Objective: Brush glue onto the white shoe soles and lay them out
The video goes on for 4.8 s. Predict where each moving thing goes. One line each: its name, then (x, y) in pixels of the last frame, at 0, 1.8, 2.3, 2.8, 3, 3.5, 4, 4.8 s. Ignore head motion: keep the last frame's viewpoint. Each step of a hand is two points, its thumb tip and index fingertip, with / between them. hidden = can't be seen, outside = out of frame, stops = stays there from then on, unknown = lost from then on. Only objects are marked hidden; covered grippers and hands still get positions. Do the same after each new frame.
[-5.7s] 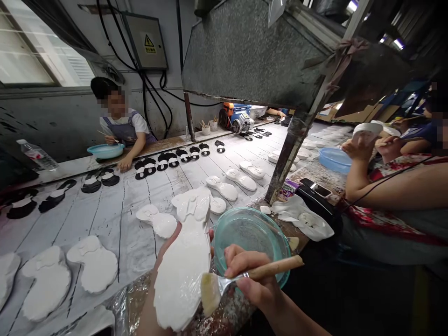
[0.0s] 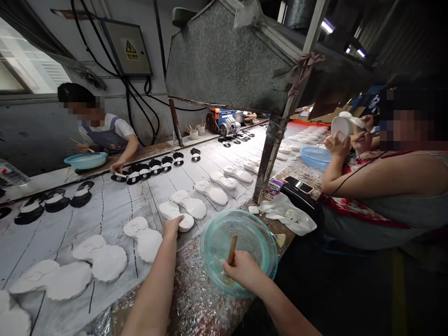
wooden-handled glue brush: (231, 256) (240, 279) (235, 281) (200, 312) (209, 317) (238, 273) (259, 260) (231, 286)
white shoe sole: (176, 217) (180, 233) (173, 235) (167, 237) (169, 239) (186, 247) (133, 253) outside
left hand: (176, 212)/(175, 213) (165, 233)/(180, 224) unknown
right hand: (225, 263)/(230, 268) (219, 276)/(211, 274) (202, 278)/(197, 270) (192, 311)/(185, 306) (196, 313)/(187, 307) (208, 265)/(200, 264) (233, 256)/(232, 253) (212, 286)/(213, 269)

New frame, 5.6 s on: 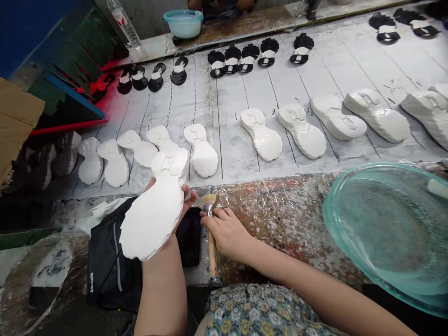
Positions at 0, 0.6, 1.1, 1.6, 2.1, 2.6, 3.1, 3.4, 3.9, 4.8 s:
wooden-handled glue brush: (211, 237) (206, 240) (244, 233) outside outside outside outside outside outside outside
white shoe sole: (157, 205) (152, 204) (148, 208) (217, 214) (257, 218) stops
left hand: (156, 181)/(164, 180) (150, 177)/(162, 175) (141, 174)/(157, 172) unknown
right hand: (210, 229)/(200, 223) (205, 234)/(197, 228) (243, 223)/(231, 212) outside outside outside/(446, 239) outside/(440, 235) outside/(440, 233) outside outside

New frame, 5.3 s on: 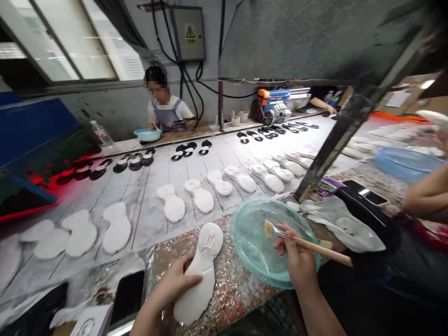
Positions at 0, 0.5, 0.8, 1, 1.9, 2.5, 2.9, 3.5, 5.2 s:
wooden-handled glue brush: (307, 245) (263, 234) (269, 235) (272, 238) (256, 329) (275, 261) (258, 245) (226, 325) (274, 261)
white shoe sole: (199, 274) (181, 248) (193, 249) (199, 237) (203, 226) (200, 240) (208, 251) (198, 240) (222, 262)
left hand: (200, 275)/(200, 257) (167, 257)/(187, 235) (182, 239)/(205, 238) (187, 230)/(207, 226) (188, 218)/(210, 211) (187, 222)/(208, 222) (195, 232)/(214, 230) (185, 223)/(202, 217) (205, 232)/(225, 235)
right hand: (287, 233)/(277, 228) (254, 236)/(256, 236) (259, 236)/(261, 244) (260, 237)/(260, 249) (220, 307)/(212, 295) (246, 251)/(239, 256) (237, 232)/(232, 238) (228, 323)/(213, 311) (256, 265)/(245, 259)

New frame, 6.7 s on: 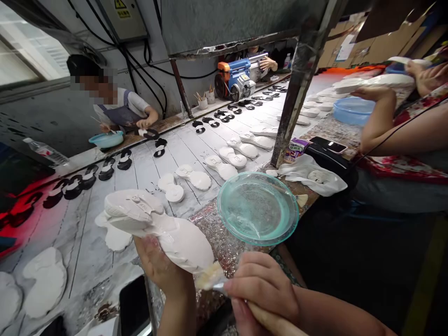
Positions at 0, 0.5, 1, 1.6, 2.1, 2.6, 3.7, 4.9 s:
wooden-handled glue brush: (255, 310) (219, 313) (285, 266) (286, 209) (260, 207) (259, 206) (268, 247) (232, 297)
white shoe sole: (161, 231) (140, 254) (132, 264) (48, 268) stops
white shoe sole: (171, 188) (171, 188) (171, 188) (171, 188) (187, 193) (206, 221) (194, 224) hidden
right hand: (235, 301)/(217, 293) (222, 314)/(208, 302) (249, 259)/(241, 260) (267, 204)/(260, 206) (250, 207)/(251, 214) (246, 210)/(251, 218) (245, 247)/(237, 246) (211, 308)/(200, 294)

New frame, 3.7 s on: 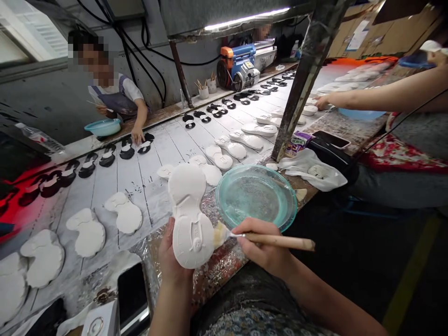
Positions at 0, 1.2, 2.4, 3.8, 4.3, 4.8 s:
wooden-handled glue brush: (265, 240) (227, 288) (247, 200) (208, 294) (238, 245) (242, 199)
white shoe sole: (190, 215) hidden (160, 243) (176, 220) (182, 229) (190, 242)
right hand: (242, 240)/(234, 238) (206, 297)/(195, 283) (240, 200)/(245, 208) (206, 290)/(197, 287) (222, 234)/(221, 240) (222, 206)/(220, 214)

